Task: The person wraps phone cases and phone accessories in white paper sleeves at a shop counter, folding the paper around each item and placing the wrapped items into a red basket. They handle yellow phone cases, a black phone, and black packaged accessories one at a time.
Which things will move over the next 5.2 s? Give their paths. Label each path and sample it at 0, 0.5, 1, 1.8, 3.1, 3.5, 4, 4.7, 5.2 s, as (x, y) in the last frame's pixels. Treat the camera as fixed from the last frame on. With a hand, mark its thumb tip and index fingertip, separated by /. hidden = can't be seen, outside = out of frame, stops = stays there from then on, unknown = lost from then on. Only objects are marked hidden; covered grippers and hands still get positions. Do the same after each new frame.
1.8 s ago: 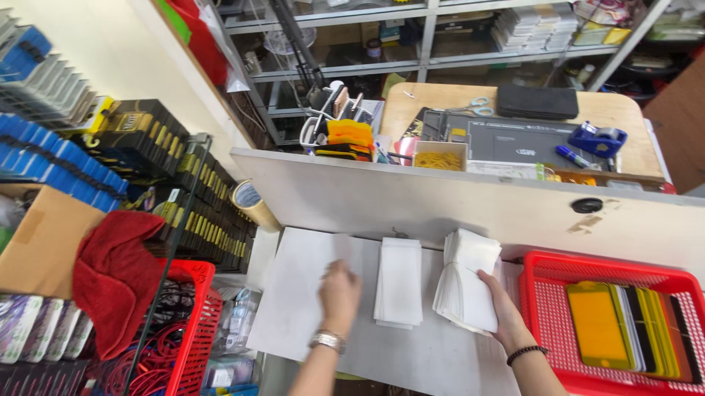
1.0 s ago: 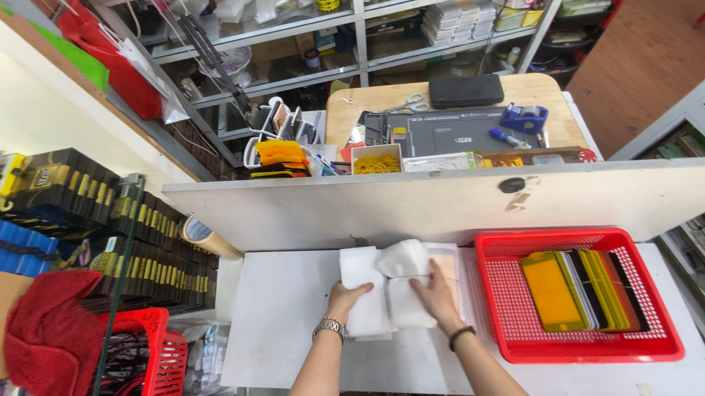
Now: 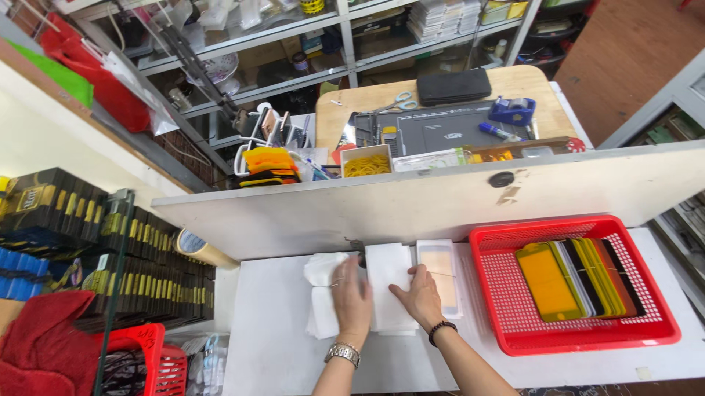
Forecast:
loose stack of white paper sleeves: (390, 286) (414, 305) stops
small stack of yellow and black screen protectors: (546, 282) (546, 282) (546, 282) (555, 286) (455, 261) (384, 282) (403, 297) (528, 297) (517, 299)
white paper sleeve: hidden (423, 282) (472, 291) hidden (482, 304) (456, 326) (421, 355) (506, 358) (473, 307)
left hand: (366, 277)/(354, 253) (415, 244)/(412, 240) (464, 247)/(464, 246) (567, 285)/(528, 291) (426, 243)/(436, 249) (359, 263)/(370, 266) (390, 272)/(403, 278) (511, 272)/(496, 290) (461, 273)/(456, 277)
right hand: (387, 285)/(411, 269) (423, 279)/(424, 255) (537, 270)/(565, 251) (559, 310)/(565, 302) (510, 303)/(513, 294) (462, 278)/(453, 272) (481, 264)/(477, 259) (532, 286)/(517, 271) (509, 281)/(519, 264)

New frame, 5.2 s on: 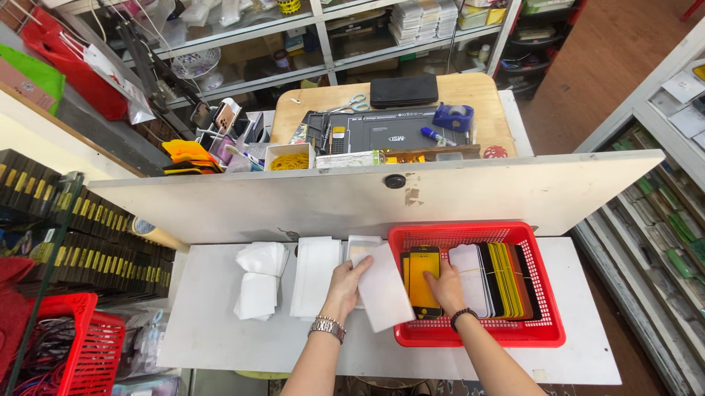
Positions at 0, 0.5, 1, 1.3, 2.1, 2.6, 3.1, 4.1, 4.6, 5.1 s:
white paper sleeve: (382, 287) (390, 276) (368, 284) (374, 288) (368, 293) (352, 298) (339, 306) (360, 272) stops
yellow and black screen protector: (425, 277) (463, 229) (413, 269) (433, 212) (410, 224) (398, 228) (368, 243) (363, 274) (359, 279) (359, 279)
white paper sleeve: hidden hidden hidden hidden hidden hidden hidden hidden (319, 275) (300, 263)
left hand: (373, 256)/(373, 260) (383, 245)/(387, 246) (367, 253)/(358, 238) (385, 262)/(391, 266) (374, 267)/(383, 268) (360, 267)/(369, 269) (356, 276)/(361, 280) (330, 264)/(306, 248) (314, 273)/(295, 265) (299, 250)/(296, 249)
right hand: (420, 266)/(434, 251) (472, 227)/(473, 210) (418, 255)/(417, 238) (441, 213)/(447, 195) (426, 220)/(429, 200) (418, 228)/(422, 211) (387, 235)/(389, 214) (378, 275)/(384, 252) (411, 285)/(447, 270) (434, 278)/(450, 272)

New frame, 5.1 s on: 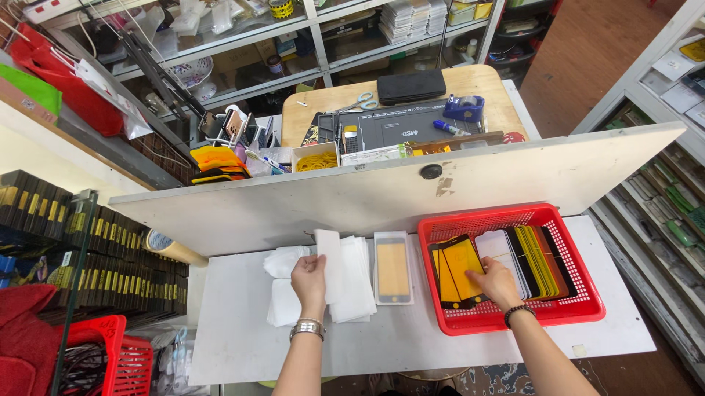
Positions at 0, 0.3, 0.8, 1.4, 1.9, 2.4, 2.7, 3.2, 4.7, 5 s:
white paper sleeve: (328, 264) (380, 265) (401, 255) (390, 278) (394, 275) (394, 275) (394, 275) (394, 275) hidden hidden
yellow and black screen protector: (462, 270) (472, 230) (452, 210) (390, 280) (393, 278) (393, 278) (393, 278) (393, 278) hidden hidden
white paper sleeve: hidden hidden hidden hidden (350, 279) (352, 277) (394, 265) (402, 263) (395, 275) (395, 275)
yellow and black screen protector: hidden hidden hidden hidden (468, 271) (466, 273) (460, 202) (426, 214) (394, 277) (394, 277)
white paper sleeve: hidden hidden hidden hidden hidden hidden hidden hidden (347, 275) (363, 254)
yellow and black screen protector: hidden hidden hidden hidden hidden hidden (451, 277) (451, 277) (451, 277) (460, 242)
left hand: (325, 251)/(321, 251) (372, 243)/(373, 239) (403, 254)/(405, 252) (386, 249)/(392, 249) (343, 263)/(321, 264) (342, 255)/(333, 253) (395, 253)/(373, 265) (401, 255)/(390, 263) (324, 256)/(317, 260) (368, 250)/(367, 263)
right hand: (462, 268)/(476, 260) (476, 233)/(482, 223) (450, 221)/(450, 201) (403, 234)/(399, 218) (413, 246)/(416, 230) (461, 265)/(473, 255) (466, 213)/(472, 193) (435, 221)/(437, 201) (447, 279)/(471, 259) (464, 248)/(473, 243)

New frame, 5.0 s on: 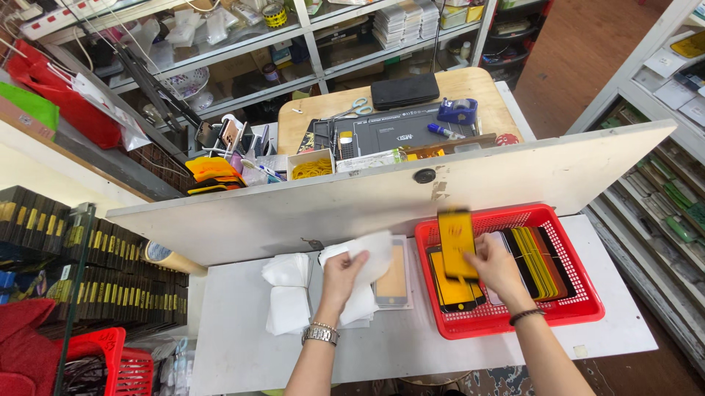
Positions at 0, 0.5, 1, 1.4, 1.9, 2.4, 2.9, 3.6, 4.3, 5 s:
white paper sleeve: (360, 259) (402, 266) (394, 286) (390, 272) (394, 277) (394, 277) hidden hidden hidden hidden
yellow and black screen protector: (457, 244) (421, 210) (416, 229) (389, 275) (394, 278) (394, 278) hidden hidden hidden hidden
white paper sleeve: hidden hidden hidden hidden (346, 280) (377, 270) (405, 270) (383, 276) stops
yellow and black screen protector: hidden hidden hidden hidden (448, 274) (465, 247) (448, 210) (384, 278) stops
left hand: (365, 254)/(365, 267) (399, 266)/(391, 270) (394, 263)/(400, 266) (363, 244)/(364, 243) (331, 271)/(321, 274) (375, 252)/(373, 265) (397, 251)/(402, 250) (344, 245)/(338, 246) (332, 271)/(322, 276) (330, 265)/(315, 272)
right hand: (461, 251)/(470, 245) (421, 228)/(419, 210) (431, 212)/(436, 186) (403, 267)/(413, 230) (437, 274)/(466, 254) (471, 242)/(478, 234) (451, 223)/(450, 199) (393, 262)/(401, 228) (440, 283)/(472, 255) (450, 269)/(457, 256)

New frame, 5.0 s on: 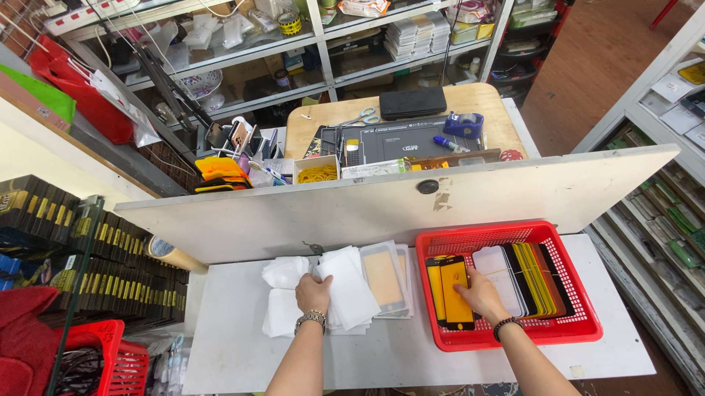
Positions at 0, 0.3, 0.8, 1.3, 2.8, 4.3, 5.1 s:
white paper sleeve: (347, 286) (346, 285) (385, 272) (396, 257) (383, 280) hidden hidden
yellow and black screen protector: (455, 291) (447, 266) (436, 207) (440, 214) (381, 282) hidden hidden
white paper sleeve: hidden hidden hidden hidden (344, 286) (401, 279) (383, 282)
yellow and black screen protector: hidden hidden hidden hidden (455, 286) (418, 236) (382, 284)
left hand: (331, 271)/(316, 276) (333, 272)/(315, 277) (384, 264)/(382, 268) (396, 263)/(394, 258) (345, 268)/(320, 269) (397, 259)/(404, 259) (343, 279)/(325, 279)
right hand: (450, 282)/(459, 269) (446, 259)/(451, 249) (448, 210)/(445, 194) (452, 213)/(448, 196) (402, 263)/(413, 231) (432, 218)/(432, 195) (431, 267)/(449, 251)

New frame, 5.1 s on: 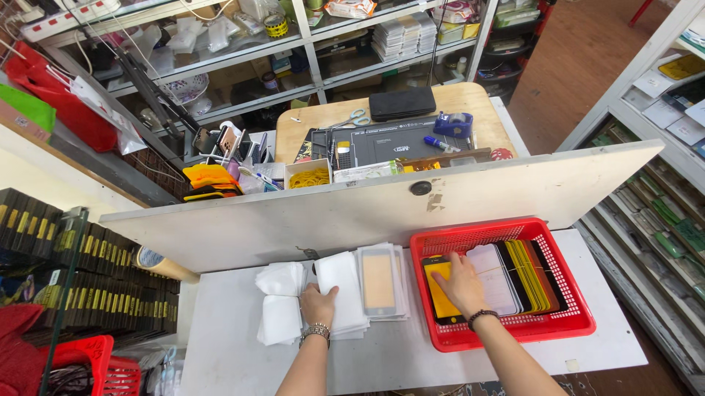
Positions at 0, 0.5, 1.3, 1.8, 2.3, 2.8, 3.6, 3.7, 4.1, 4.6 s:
white paper sleeve: (342, 289) (341, 285) (375, 274) (368, 273) (379, 296) (379, 296) (379, 296) (379, 296) hidden hidden
yellow and black screen protector: (443, 289) (451, 283) (401, 219) (366, 277) (379, 296) (379, 296) (379, 296) (379, 296) hidden hidden
white paper sleeve: hidden hidden hidden hidden (341, 289) (328, 284) (381, 265) (382, 269) (382, 277) (383, 280)
yellow and black screen protector: hidden hidden (442, 293) (442, 293) (442, 293) (442, 293) (429, 209) (416, 219) (382, 276) (383, 281)
left hand: (339, 283)/(321, 284) (332, 263)/(327, 258) (366, 257)/(370, 254) (350, 241)/(356, 240) (341, 281)/(316, 282) (327, 274)/(317, 269) (374, 257)/(379, 258) (374, 260)/(379, 261) (367, 251)/(376, 248) (338, 285)/(317, 283)
right hand: (426, 268)/(444, 251) (448, 282)/(459, 270) (405, 234)/(403, 211) (382, 255)/(389, 219) (420, 259)/(429, 240) (439, 289)/(462, 265) (429, 219)/(427, 198) (419, 232)/(419, 210) (392, 234)/(389, 218) (414, 253)/(425, 228)

